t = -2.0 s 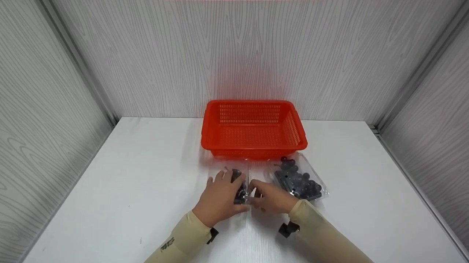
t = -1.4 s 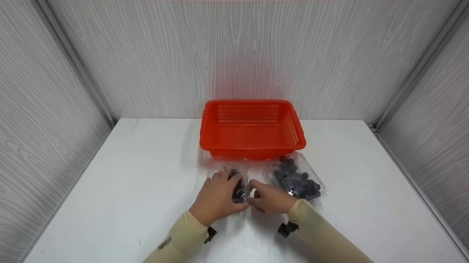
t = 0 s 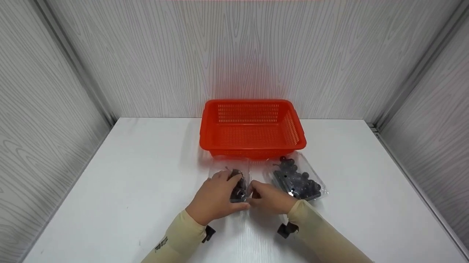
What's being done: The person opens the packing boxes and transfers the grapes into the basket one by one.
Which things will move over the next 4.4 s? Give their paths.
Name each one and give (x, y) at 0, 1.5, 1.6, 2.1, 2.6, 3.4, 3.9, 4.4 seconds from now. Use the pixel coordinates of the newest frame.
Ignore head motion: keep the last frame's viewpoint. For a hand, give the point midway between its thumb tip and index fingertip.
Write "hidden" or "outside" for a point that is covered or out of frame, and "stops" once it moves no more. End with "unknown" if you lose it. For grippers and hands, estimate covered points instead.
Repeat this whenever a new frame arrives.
left hand: (242, 187) (242, 184) (242, 183) (242, 183) (241, 183) (249, 185) (246, 177) (241, 178)

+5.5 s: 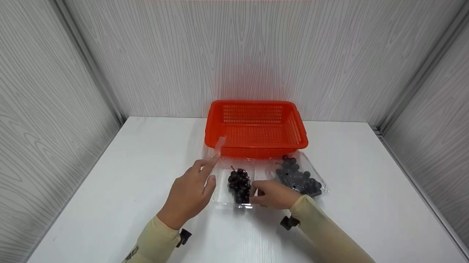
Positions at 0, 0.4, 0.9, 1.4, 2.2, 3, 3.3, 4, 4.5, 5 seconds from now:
bunch of dark grapes: (240, 186) (239, 186) (244, 186) stops
left hand: (214, 161) (185, 163) (180, 183) (197, 177) (229, 189) stops
right hand: (248, 197) (249, 197) (254, 198) (254, 190) (242, 193) (245, 192) (246, 187) stops

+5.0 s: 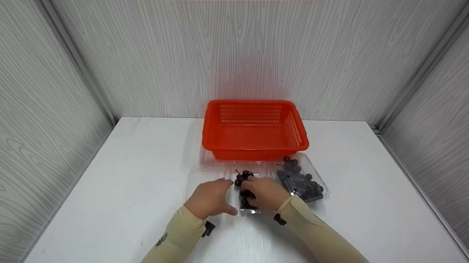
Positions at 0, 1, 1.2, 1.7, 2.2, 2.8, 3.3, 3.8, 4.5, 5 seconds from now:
bunch of dark grapes: (245, 189) (245, 189) (246, 189) (245, 186) (245, 180) (248, 173) (248, 171) (250, 167) (253, 163) (255, 161)
right hand: (243, 193) (243, 190) (242, 188) (241, 184) (242, 179) (244, 171) (245, 170) (246, 166) (250, 163) (251, 161)

